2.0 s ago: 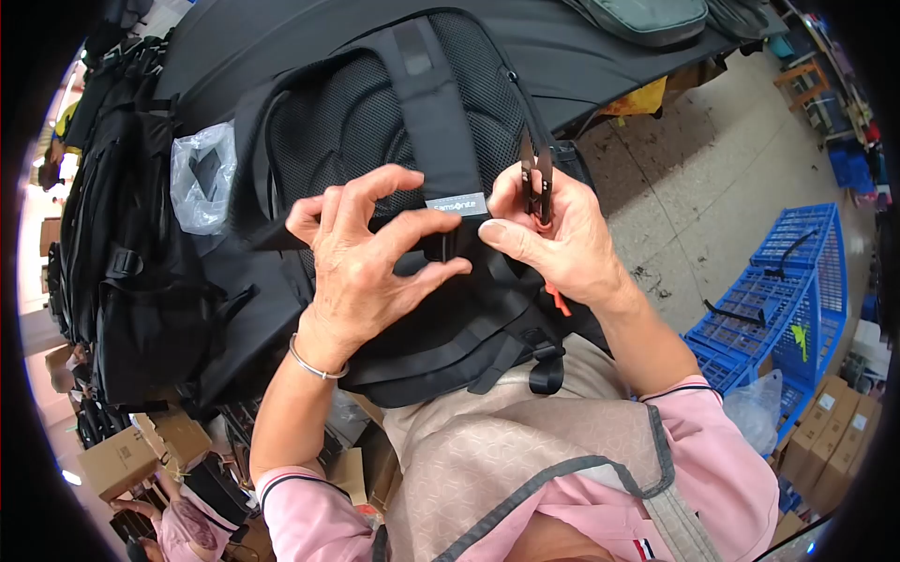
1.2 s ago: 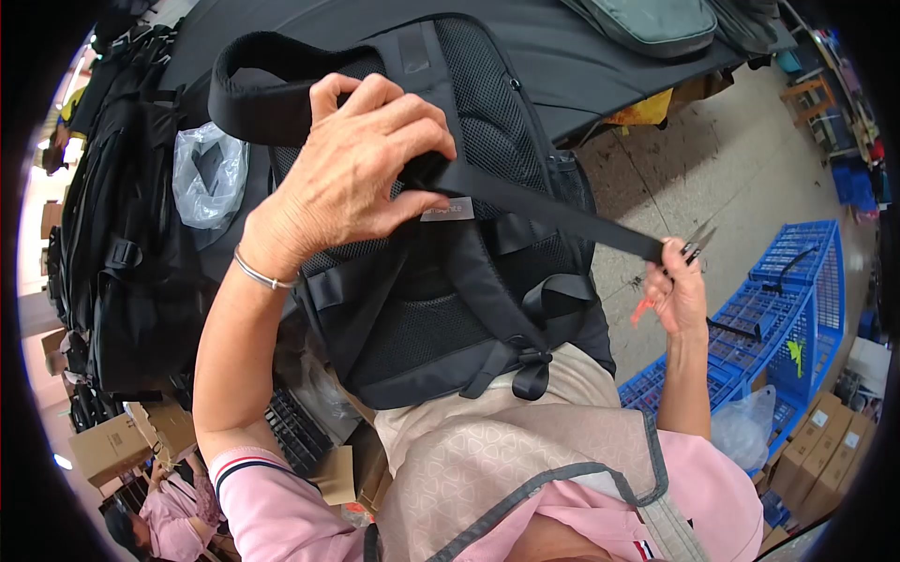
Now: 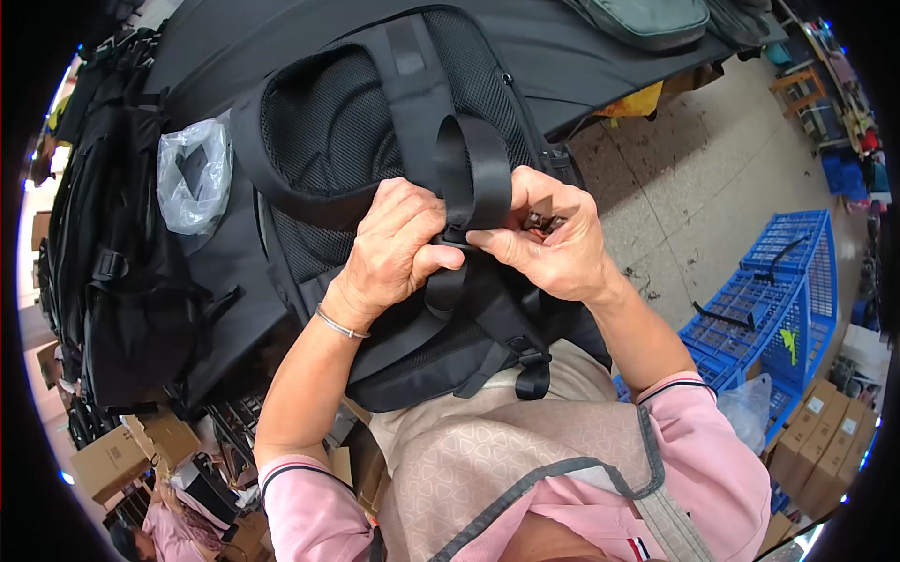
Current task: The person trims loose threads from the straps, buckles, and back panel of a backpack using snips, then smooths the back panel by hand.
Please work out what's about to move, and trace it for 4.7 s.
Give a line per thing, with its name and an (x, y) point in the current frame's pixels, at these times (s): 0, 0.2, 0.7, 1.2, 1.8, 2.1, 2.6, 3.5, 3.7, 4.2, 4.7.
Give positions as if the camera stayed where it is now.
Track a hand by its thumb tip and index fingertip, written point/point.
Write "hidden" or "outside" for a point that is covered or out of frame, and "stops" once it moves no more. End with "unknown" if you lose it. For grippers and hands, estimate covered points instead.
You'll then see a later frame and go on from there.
black backpack with mesh back panel: (426, 211) (428, 211) (427, 212) (436, 218) (415, 221) (389, 234) stops
black thread snips with orange cord: (543, 223) (546, 209) (482, 255) (729, 129) (606, 144) (345, 424) (371, 372) (373, 359) (368, 355) stops
left hand: (475, 264)/(441, 228) (476, 256)/(447, 227) (446, 208)/(435, 205) (459, 338)/(449, 312) (397, 383)/(393, 382) (322, 376)/(329, 407) (331, 400)/(335, 380) (342, 397)/(353, 373) stops
right hand: (473, 242)/(494, 226) (474, 226)/(488, 219) (470, 259)/(475, 246) (735, 126)/(718, 128) (591, 159)/(553, 155) (346, 442)/(346, 431) (352, 381)/(358, 376) (356, 385)/(379, 373) (354, 385)/(379, 373) (364, 378)/(373, 366) (360, 386)/(372, 375)

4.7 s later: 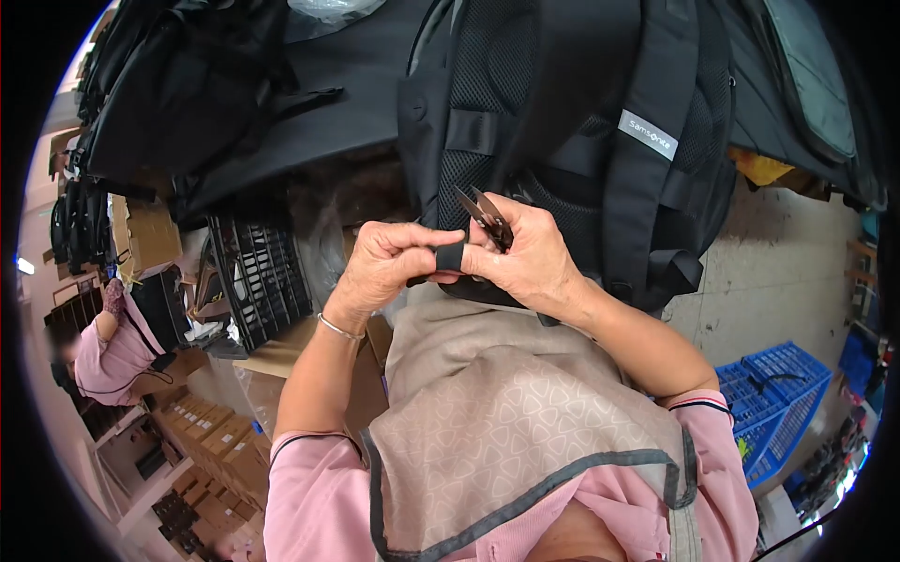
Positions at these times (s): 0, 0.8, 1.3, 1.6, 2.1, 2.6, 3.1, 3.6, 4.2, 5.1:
black backpack with mesh back panel: (568, 124) (567, 113) (621, 121) (628, 122) (619, 128) (615, 131) (615, 131) (615, 131) (615, 131) (646, 120)
black thread snips with orange cord: (491, 222) (495, 261) (749, 163) (727, 93) (726, 101) (676, 109) (694, 106) (712, 113) (678, 117) (733, 79)
left hand: (439, 252)/(455, 231) (278, 160)/(259, 142) (550, 142)/(521, 123) (599, 73)/(630, 61) (626, 92)/(615, 86) (625, 83)/(610, 80) (628, 146)/(600, 139) (647, 104)/(648, 100) (641, 98)/(636, 94) (593, 26)/(596, 7)
right hand: (464, 255)/(484, 250) (515, 243)/(512, 233) (726, 149)/(727, 141) (711, 84)/(713, 81) (710, 89)/(705, 82) (672, 118)/(693, 117) (689, 113)/(709, 116) (704, 114)/(714, 116) (684, 126)/(694, 131) (718, 68)/(714, 72)

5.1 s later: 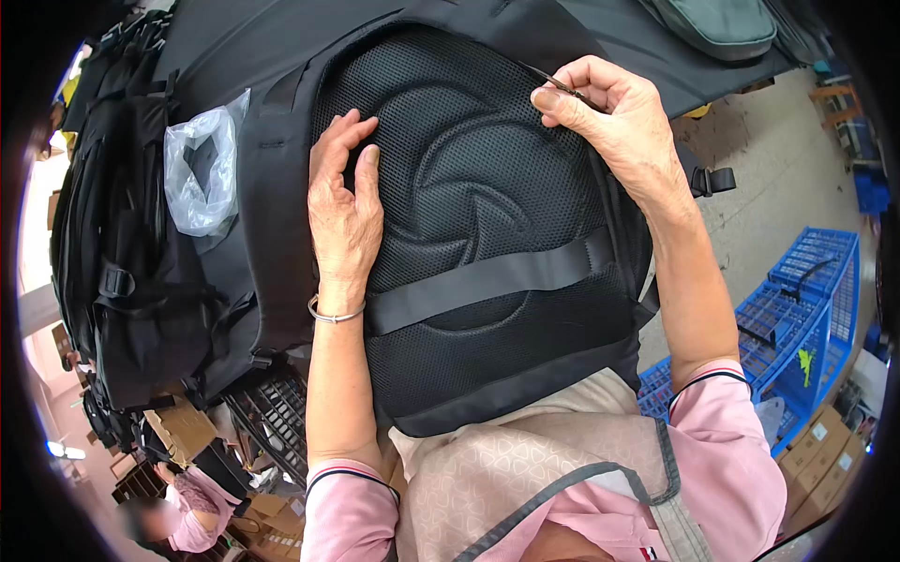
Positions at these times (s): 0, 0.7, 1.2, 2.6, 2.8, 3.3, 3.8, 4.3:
black thread snips with orange cord: (565, 90) (558, 99) (519, 146) (454, 180) (453, 182) (492, 146) (516, 134) (509, 140)
left hand: (383, 148)/(376, 121) (394, 164)/(385, 149) (420, 175)/(414, 170) (410, 183)/(401, 182) (408, 182)/(402, 181) (424, 263)/(410, 284) (383, 250)/(383, 233) (390, 218)/(387, 218)
right hand: (532, 99)/(541, 94) (523, 107)/(541, 101) (493, 172)/(512, 132) (456, 194)/(479, 173) (454, 196)/(471, 174) (488, 159)/(505, 151) (489, 164)/(503, 135) (482, 167)/(499, 143)

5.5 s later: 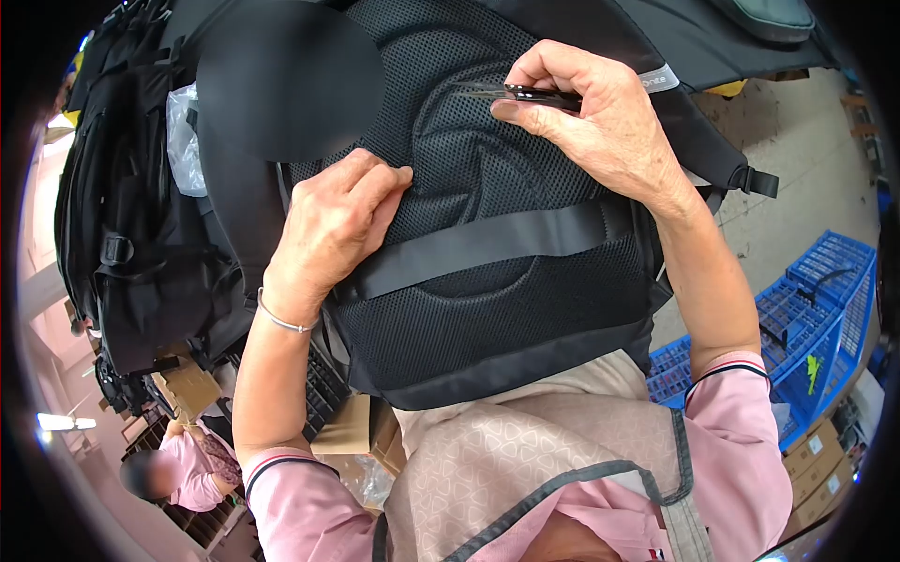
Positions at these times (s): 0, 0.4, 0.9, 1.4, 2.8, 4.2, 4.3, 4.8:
black backpack with mesh back panel: (475, 183) (475, 183) (475, 183) (475, 183) (469, 153) (464, 164) stops
black thread snips with orange cord: (517, 94) (522, 96) (528, 97) (429, 170) outside outside outside outside
left hand: (398, 183)/(398, 177) (392, 178)/(400, 159) (373, 177)/(376, 173) (376, 174)/(374, 172) outside (371, 39)/(362, 6) (373, 93)/(379, 64) (401, 142)/(402, 133)
right hand: (498, 114)/(517, 99) (504, 112)/(522, 99) (509, 116)/(525, 99) (428, 185)/(449, 155) outside outside outside outside

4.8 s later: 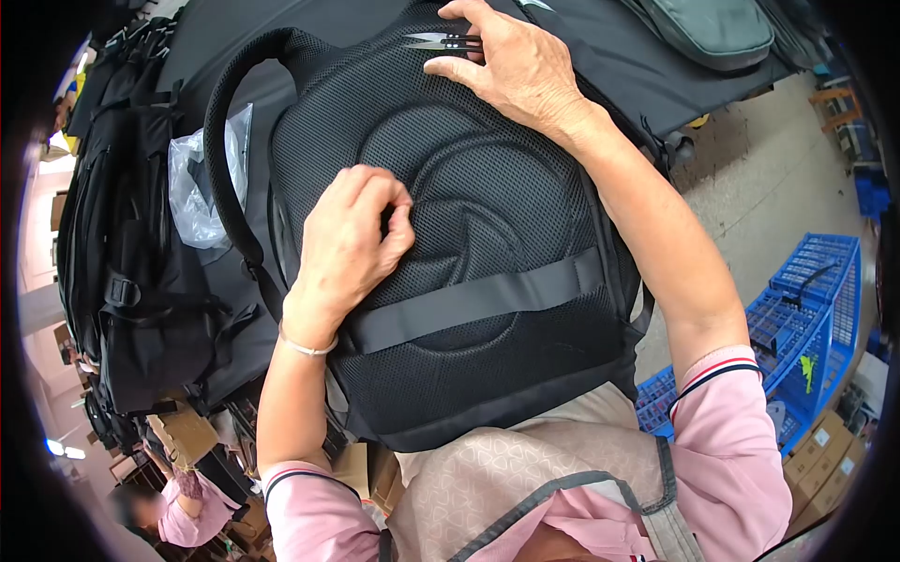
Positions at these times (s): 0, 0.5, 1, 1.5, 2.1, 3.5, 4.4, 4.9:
black backpack with mesh back panel: (453, 229) (454, 239) (470, 239) (458, 258) (458, 258) (458, 258) (440, 227) (448, 216)
black thread snips with orange cord: (450, 44) (464, 72) (530, 192) (505, 227) (503, 213) (482, 261) (470, 17) (496, 8)
left hand: (398, 211)/(399, 204) (475, 323)/(483, 255) (406, 249)/(411, 216) (418, 357)/(421, 335) (439, 298)/(441, 283) (432, 343)/(415, 354) (314, 129)/(311, 75) (384, 97)/(332, 52)
right hand: (435, 61)/(454, 20) (445, 93)/(456, 58) (527, 195)/(526, 182) (501, 220)/(502, 211) (496, 211)/(495, 197) (482, 267)/(499, 254) (483, 45)/outside (498, 15)/outside

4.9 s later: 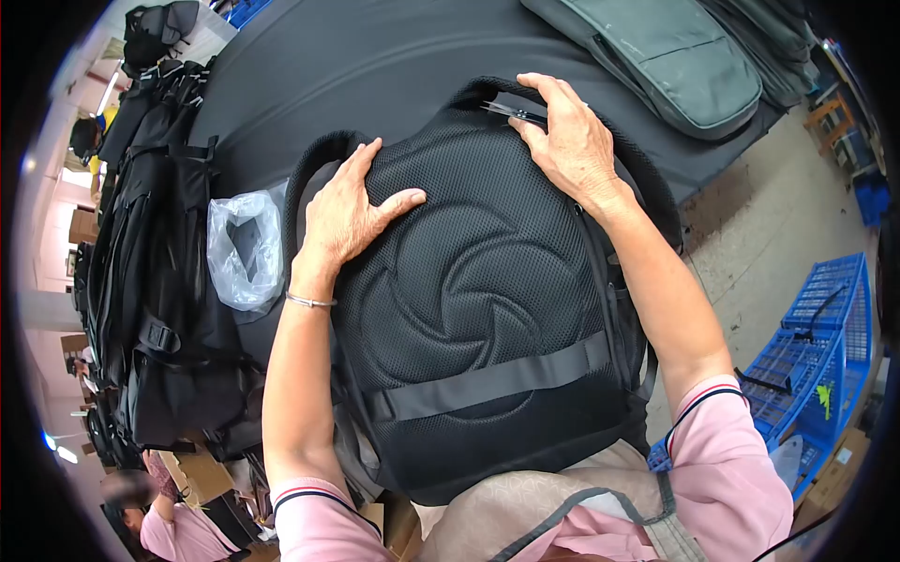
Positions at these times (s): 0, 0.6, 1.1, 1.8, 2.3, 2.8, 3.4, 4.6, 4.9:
black thread snips with orange cord: (517, 112) (554, 67) (550, 71) (503, 120) hidden hidden hidden hidden hidden
left hand: (423, 196)/(373, 145) (424, 198)/(396, 147) (424, 187)/(403, 148) (543, 409)/(551, 321) (450, 432)/(447, 394) (458, 415)/(452, 403) (463, 278)/(438, 227) (447, 314)/(450, 286) (482, 366)/(482, 346)
right hand: (519, 120)/(529, 81) (541, 75)/(532, 71) (522, 77)/(548, 41) (475, 158)/(504, 114) (486, 158)/(517, 129) (476, 167)/(505, 133) (482, 160)/(510, 130) stops

